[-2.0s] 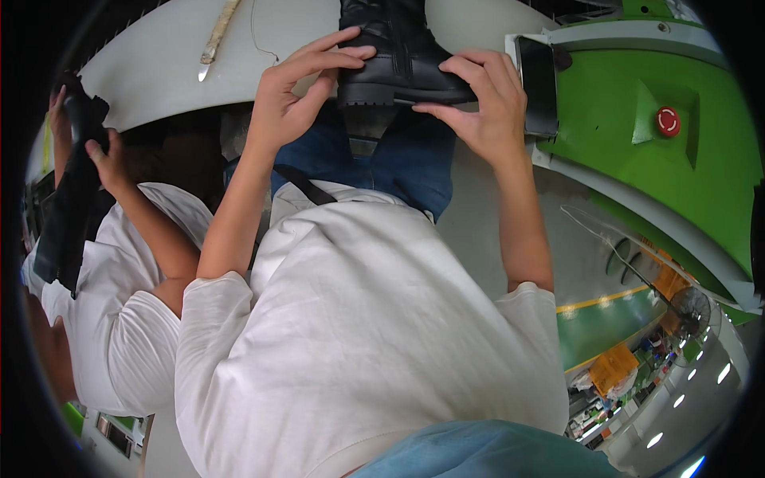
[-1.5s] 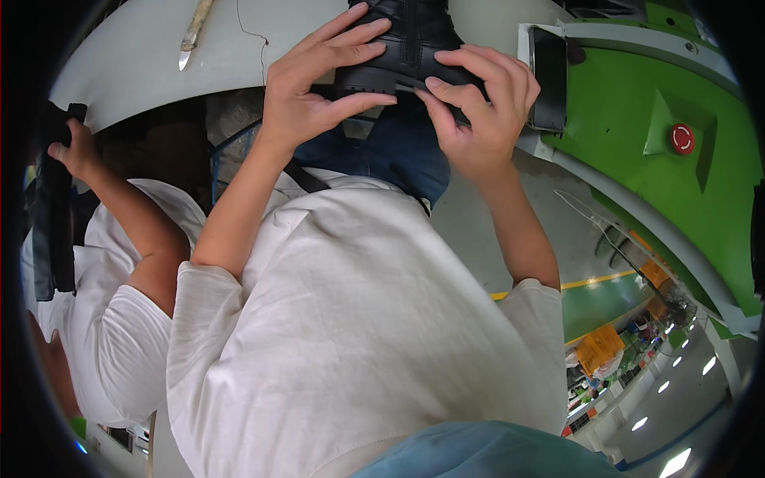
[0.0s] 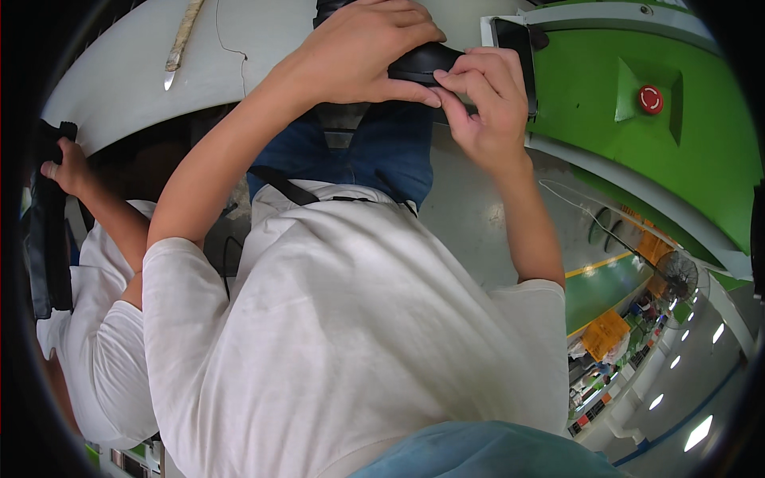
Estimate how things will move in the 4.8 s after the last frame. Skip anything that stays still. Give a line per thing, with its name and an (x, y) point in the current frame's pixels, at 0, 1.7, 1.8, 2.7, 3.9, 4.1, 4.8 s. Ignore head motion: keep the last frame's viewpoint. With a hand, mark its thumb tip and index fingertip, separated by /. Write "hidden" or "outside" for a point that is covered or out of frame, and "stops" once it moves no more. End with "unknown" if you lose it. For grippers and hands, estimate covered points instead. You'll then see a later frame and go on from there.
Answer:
black tall boot: (377, 36) (381, 42) (381, 42) (370, 22) (375, 33) (376, 36) (374, 12)
left hand: (440, 99)/(438, 34) (428, 87)/(441, 29) (428, 87)/(441, 29) (426, 80)/(442, 16) (355, 93)/(337, 59) (353, 91)/(335, 61) (343, 99)/(302, 26)
right hand: (438, 89)/(444, 78) (435, 89)/(432, 69) (435, 89)/(431, 68) (443, 73)/(476, 15) (374, 97)/(378, 69) (388, 103)/(400, 58) (381, 103)/(413, 43)

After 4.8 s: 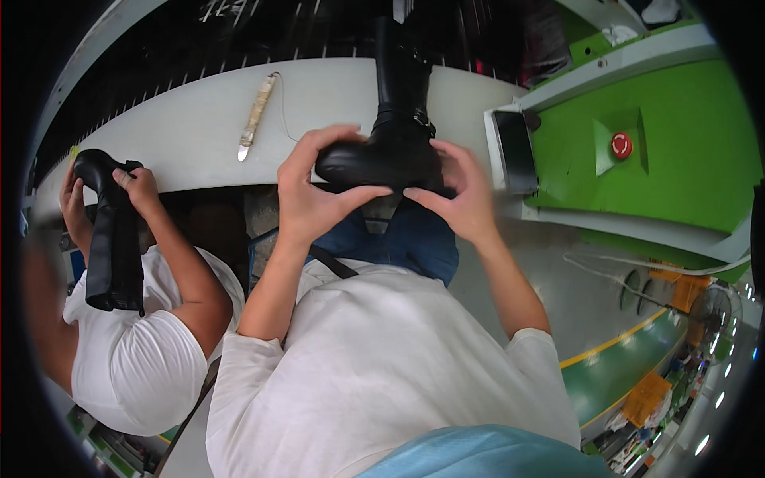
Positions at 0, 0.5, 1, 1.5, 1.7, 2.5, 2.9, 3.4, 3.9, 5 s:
black tall boot: (400, 119) (205, 104) (274, 80) (363, 127) (363, 145) (378, 148) (376, 155) (366, 158) (347, 120) (327, 86)
scraper knife with taped handle: (257, 115) (306, 102) (380, 92) (480, 92) (415, 111) (404, 122) (414, 134) (406, 122) (399, 114) (399, 114)
left hand: (382, 188)/(352, 131) (282, 115)/(217, 62) (306, 108)/(326, 63) (411, 186)/(402, 136) (415, 190)/(402, 136) (412, 195)/(406, 129) (418, 181)/(407, 138) (413, 195)/(396, 150) (310, 109)/(314, 90) (343, 191)/(314, 138)
right hand: (410, 192)/(431, 142) (310, 108)/(305, 88) (350, 115)/(340, 97) (493, 68)/(467, 60) (436, 52)/(406, 58) (429, 38)/(409, 82) (399, 53)/(406, 106) (409, 78)/(412, 78) (380, 170)/(384, 120) (388, 218)/(392, 151)

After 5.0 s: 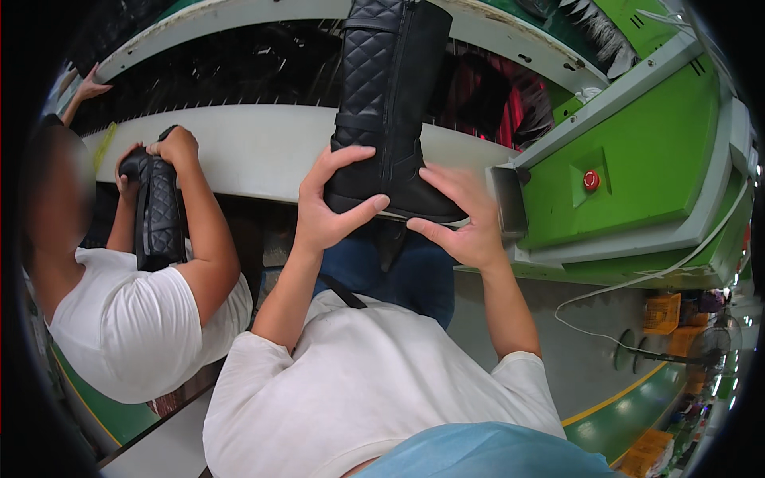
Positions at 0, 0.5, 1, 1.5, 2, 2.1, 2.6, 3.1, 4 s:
black tall boot: (385, 119) (347, 113) (334, 141) (368, 148) (335, 153) (333, 147) (237, 86) outside (125, 12)
scraper knife with taped handle: (420, 163) (420, 163) (420, 163) (420, 163) (420, 163) (420, 163) (420, 163) (429, 159) (285, 141)
left hand: (381, 200)/(370, 154) (352, 192)/(346, 169) (351, 128)/(339, 118) (374, 140)/(364, 131) (326, 131)/(313, 126) (339, 150)/(321, 141) (282, 103)/(260, 101) unknown
right hand: (412, 226)/(423, 169) (371, 45)/(365, 51) (363, 103)/(363, 98) (390, 127)/(383, 146) (357, 187)/(356, 196) (356, 187)/(354, 193) (415, 179)/(420, 161) (431, 181)/(434, 161) (278, 103)/(287, 74)

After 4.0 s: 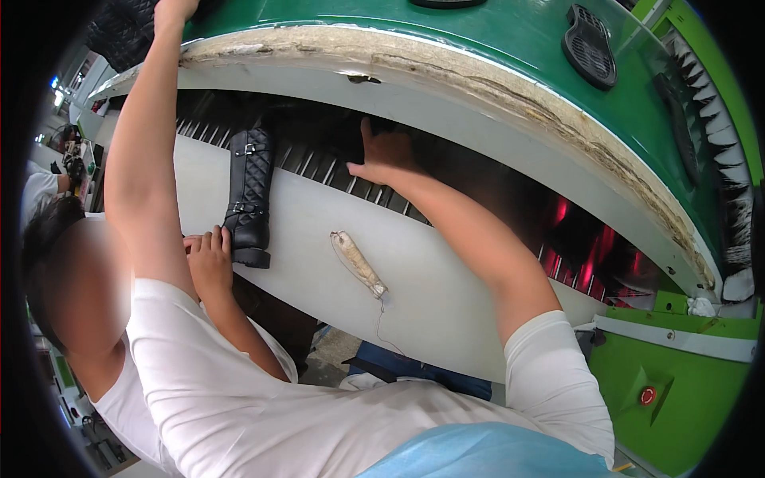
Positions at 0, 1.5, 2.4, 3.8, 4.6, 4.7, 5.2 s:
black tall boot: hidden (551, 404) (529, 432) (550, 398) (485, 433) stops
black rubber sole: hidden (456, 311) hidden (480, 320) (504, 345) stops
left hand: outside (490, 266)/(499, 250) (554, 423)/(576, 423) (490, 281)/(494, 259) (508, 368)/(519, 329) (509, 368)/(520, 332) (506, 373)/(518, 335)
right hand: (352, 170)/(367, 127) (595, 406)/(588, 390) (556, 383)/(549, 390) (562, 329)/(519, 328) (518, 376)/(474, 357) stops

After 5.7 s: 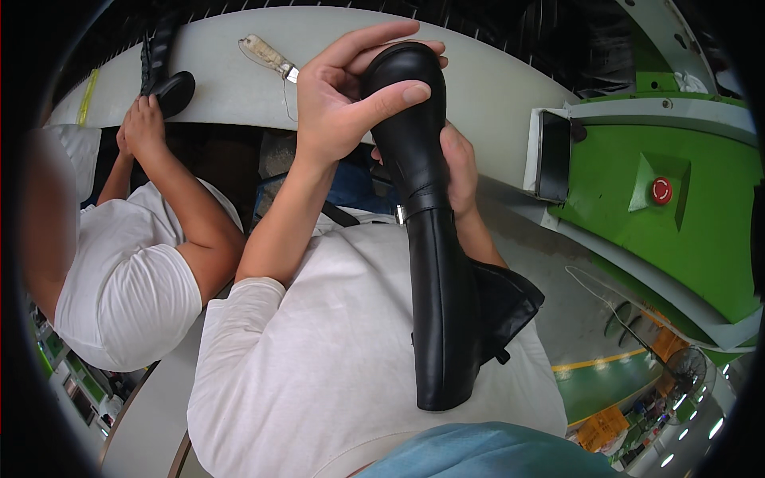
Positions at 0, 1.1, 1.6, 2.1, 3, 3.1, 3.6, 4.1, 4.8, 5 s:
black tall boot: (430, 221) (434, 232) (449, 234) (449, 232) (448, 84) (447, 84) (444, 88) (443, 85) (462, 73) (498, 58)
black rubber sole: (402, 48) (435, 66) (445, 102) (430, 105) (425, 152) (426, 154) (417, 155) (422, 156) (446, 138) (490, 131)
left hand: (420, 86)/(414, 25) (398, 92)/(380, 29) (400, 180)/(416, 80) (394, 166)/(403, 101) (395, 168)/(399, 124) (394, 168)/(397, 123) (404, 165)/(408, 120) (403, 168)/(404, 130) (397, 145)/(402, 117) (434, 129)/(456, 86)
right hand: (455, 124)/(397, 119) (425, 158)/(459, 122) (467, 176)/(471, 140) (473, 169)/(468, 128) (471, 136)/(491, 118) (455, 152)/(474, 126) (429, 163)/(431, 146) (423, 165)/(431, 122) (492, 98)/(490, 97) (511, 99)/(534, 67)

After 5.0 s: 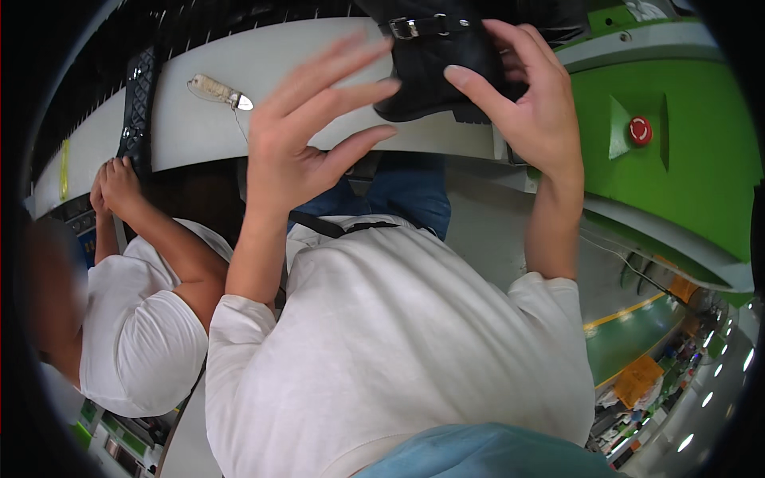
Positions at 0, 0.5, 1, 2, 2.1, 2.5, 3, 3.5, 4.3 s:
black tall boot: (430, 33) (332, 54) (326, 61) (335, 63) (334, 65) (340, 75) (320, 92) (325, 103) (321, 100)
black rubber sole: (440, 110) (454, 62) (436, 55) (448, 61) (451, 61) (448, 105) (351, 141) (343, 155) (347, 145)
left hand: (379, 123)/(387, 74) (389, 74)/(363, 23) (389, 48)/outside (418, 67)/(374, 18) (422, 74)/(380, 22) (359, 106)/(385, 48) (290, 140)/(308, 108) (348, 163)/(314, 104) (346, 154)/(318, 107)
right hand: (452, 72)/(472, 32) (495, 37)/(454, 35) (487, 22)/(437, 14) (477, 20)/(447, 40) (479, 26)/(452, 43) (424, 127)/(458, 70) (376, 140)/(369, 124) (351, 156)/(341, 143) (369, 141)/(372, 105)

